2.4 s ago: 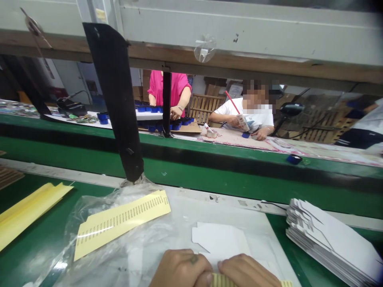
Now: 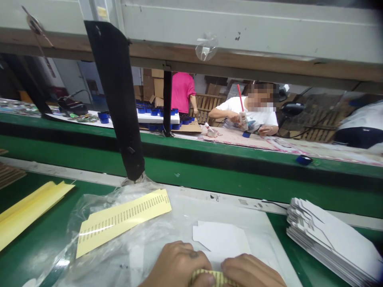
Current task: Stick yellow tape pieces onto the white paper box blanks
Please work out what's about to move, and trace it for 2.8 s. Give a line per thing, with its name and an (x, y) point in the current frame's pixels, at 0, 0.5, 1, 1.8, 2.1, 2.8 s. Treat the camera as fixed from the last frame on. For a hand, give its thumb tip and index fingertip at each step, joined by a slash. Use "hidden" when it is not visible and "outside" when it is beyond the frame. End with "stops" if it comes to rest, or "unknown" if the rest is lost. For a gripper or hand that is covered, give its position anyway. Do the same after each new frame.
yellow sheet of small tape labels: (215, 278) hidden hidden outside stops
small tape piece: hidden (240, 248) (204, 230) (207, 238) stops
left hand: (214, 272)/(208, 281) (218, 276)/(208, 283) (210, 271)/(203, 284) (208, 271)/(205, 280) (209, 269)/(206, 279) (206, 268)/(205, 279)

